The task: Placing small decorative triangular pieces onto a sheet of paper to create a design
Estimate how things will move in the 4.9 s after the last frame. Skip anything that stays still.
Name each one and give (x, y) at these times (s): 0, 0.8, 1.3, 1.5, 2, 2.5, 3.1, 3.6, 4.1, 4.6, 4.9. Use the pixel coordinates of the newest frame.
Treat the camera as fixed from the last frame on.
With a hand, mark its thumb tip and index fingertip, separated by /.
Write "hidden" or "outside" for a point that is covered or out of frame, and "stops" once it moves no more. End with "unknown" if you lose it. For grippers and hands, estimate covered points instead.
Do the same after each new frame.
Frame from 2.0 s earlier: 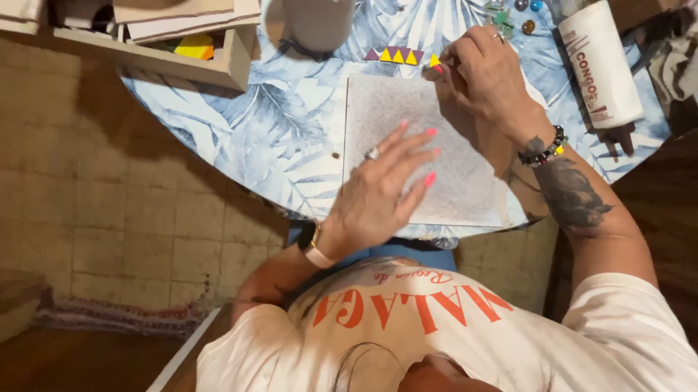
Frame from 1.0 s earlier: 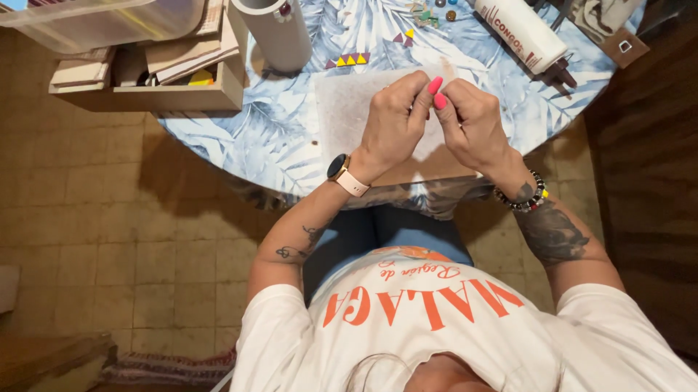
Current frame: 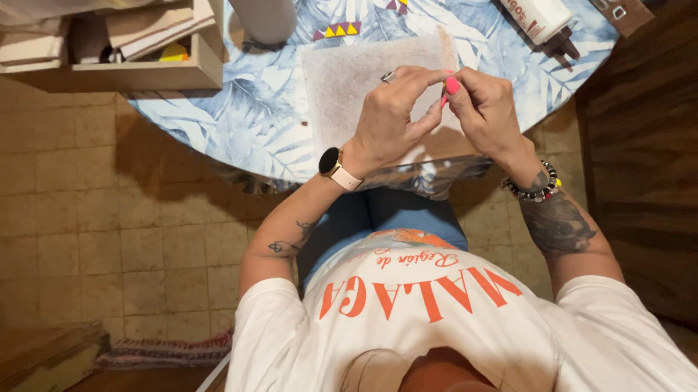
small yellow triangle piece: (444, 91) hidden hidden hidden hidden hidden (494, 105) (489, 101) hidden hidden hidden
left hand: (439, 101)/(448, 76) (455, 127)/(436, 49) (456, 127)/(438, 48) (457, 125)/(439, 49) (458, 127)/(441, 51) (459, 128)/(442, 49) (471, 113)/(485, 67) (487, 107)/(467, 111) (458, 128)/(450, 58) (452, 131)/(435, 52) (454, 132)/(437, 51)
right hand: (449, 82)/(447, 103) (453, 78)/(468, 85) unknown

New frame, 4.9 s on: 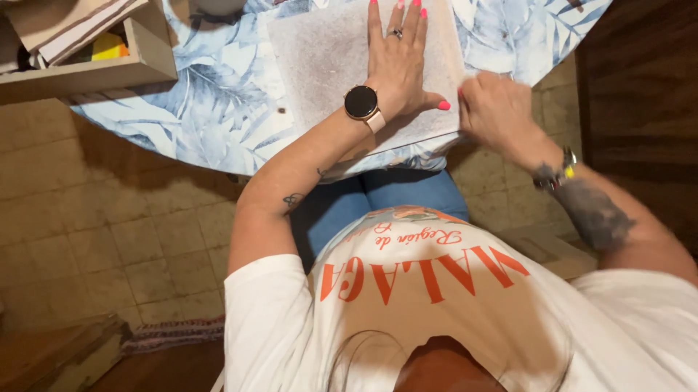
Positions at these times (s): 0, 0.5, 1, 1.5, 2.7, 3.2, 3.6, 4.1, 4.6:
left hand: (450, 107)/(426, 11) (453, 106)/(425, 9) (476, 94)/(495, 67) (480, 93)/(493, 72) (455, 115)/(434, 17) (455, 117)/(430, 17) (458, 115)/(435, 17) (461, 117)/(437, 19) (469, 108)/(448, 32)
right hand: (461, 86)/(475, 98) (468, 107)/(486, 116) (500, 75)/(515, 97) (493, 75)/(499, 95) (470, 90)/(485, 98) (449, 49)/(461, 60) unknown

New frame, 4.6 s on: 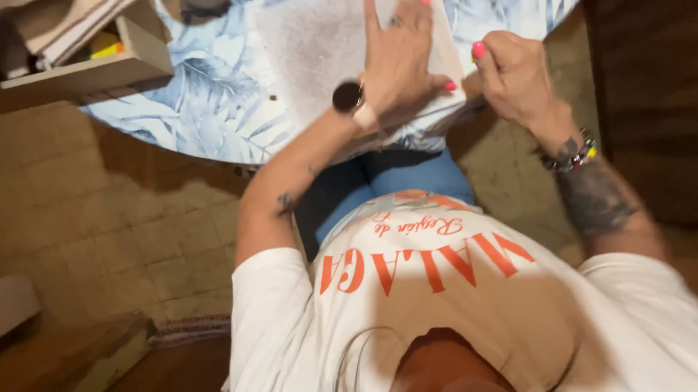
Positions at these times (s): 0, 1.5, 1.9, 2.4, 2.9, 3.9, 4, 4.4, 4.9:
small yellow triangle piece: hidden (414, 63) (387, 47) outside outside stops
small purple triangle piece: hidden hidden hidden hidden hidden (358, 0) (375, 5) hidden hidden
left hand: (455, 85)/(427, 9) (411, 82)/(416, 44) (382, 63)/(387, 30) (365, 76)/(352, 32) (327, 70)/(313, 27) outside/(350, 11) outside/(372, 14) (417, 7)/(409, 29) (440, 89)/outside
right hand: (479, 56)/(491, 76) (419, 51)/(422, 82) (393, 39)/(398, 61) outside outside (366, 5)/outside (379, 13)/outside (418, 15)/(439, 34) (447, 57)/(463, 66)

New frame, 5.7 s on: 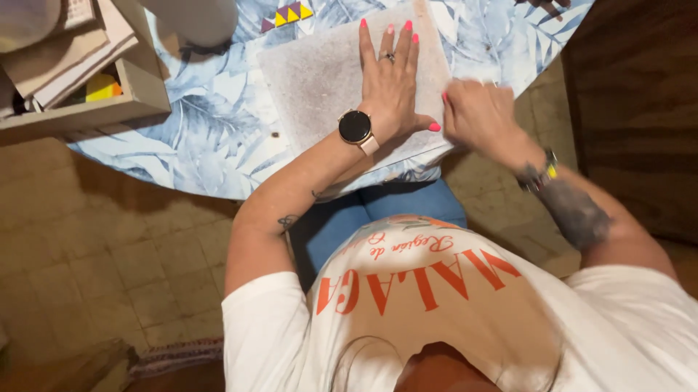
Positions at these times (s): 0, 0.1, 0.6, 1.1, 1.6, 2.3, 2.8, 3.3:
left hand: (443, 128)/(417, 36) (441, 128)/(418, 37) (445, 126)/(423, 35) (444, 128)/(422, 36) (449, 126)/(424, 33) (477, 98)/(497, 69) (497, 77)/(508, 66) (483, 73)/(504, 64)
right hand: (450, 95)/(459, 105) (435, 50)/(444, 63) (450, 72)/(458, 85) (456, 89)/(460, 100) (472, 114)/(487, 117) (498, 75)/(489, 93) (488, 77)/(474, 103) (489, 76)/(469, 105)

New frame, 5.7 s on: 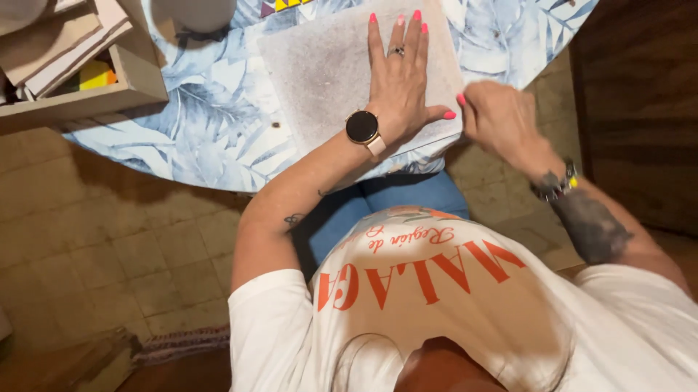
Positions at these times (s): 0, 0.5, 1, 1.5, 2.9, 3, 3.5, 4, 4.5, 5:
small purple triangle piece: hidden hidden hidden (490, 89) (471, 94) (471, 93) hidden hidden hidden (480, 89)
left hand: (455, 114)/(426, 28) (455, 114)/(424, 29) (452, 116)/(425, 28) (452, 94)/(473, 56) (465, 104)/(468, 76) (462, 110)/(453, 54) (447, 116)/(418, 25) (449, 117)/(421, 26) (449, 115)/(421, 23) (466, 106)/(486, 73)
right hand: (463, 94)/(478, 106) (454, 70)/(466, 85) unknown

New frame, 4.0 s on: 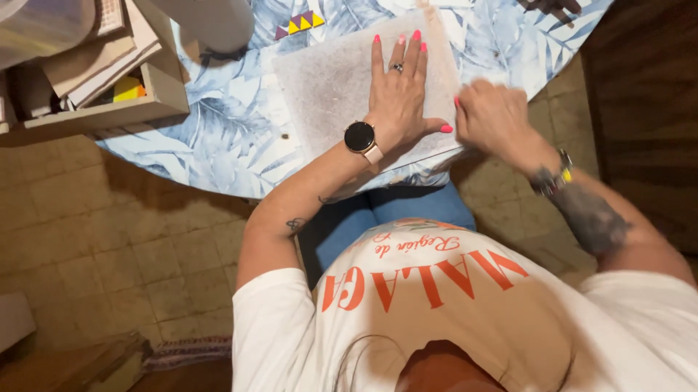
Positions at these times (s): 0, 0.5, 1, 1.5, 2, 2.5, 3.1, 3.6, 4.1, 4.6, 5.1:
left hand: (452, 130)/(424, 45) (452, 128)/(424, 42) (463, 117)/(482, 86) (473, 119)/(484, 91) (465, 117)/(469, 91) (448, 131)/(425, 53) (449, 130)/(426, 48) (450, 133)/(430, 49) (454, 133)/(430, 53) (440, 98)/(443, 66) (413, 105)/(419, 98)
right hand: (460, 100)/(473, 109) (472, 124)/(490, 128) (485, 90)/(488, 111) (487, 97)/(501, 118) (476, 106)/(489, 125) (462, 111)/(475, 114) (453, 85)/(463, 90) (442, 49)/(455, 61) unknown

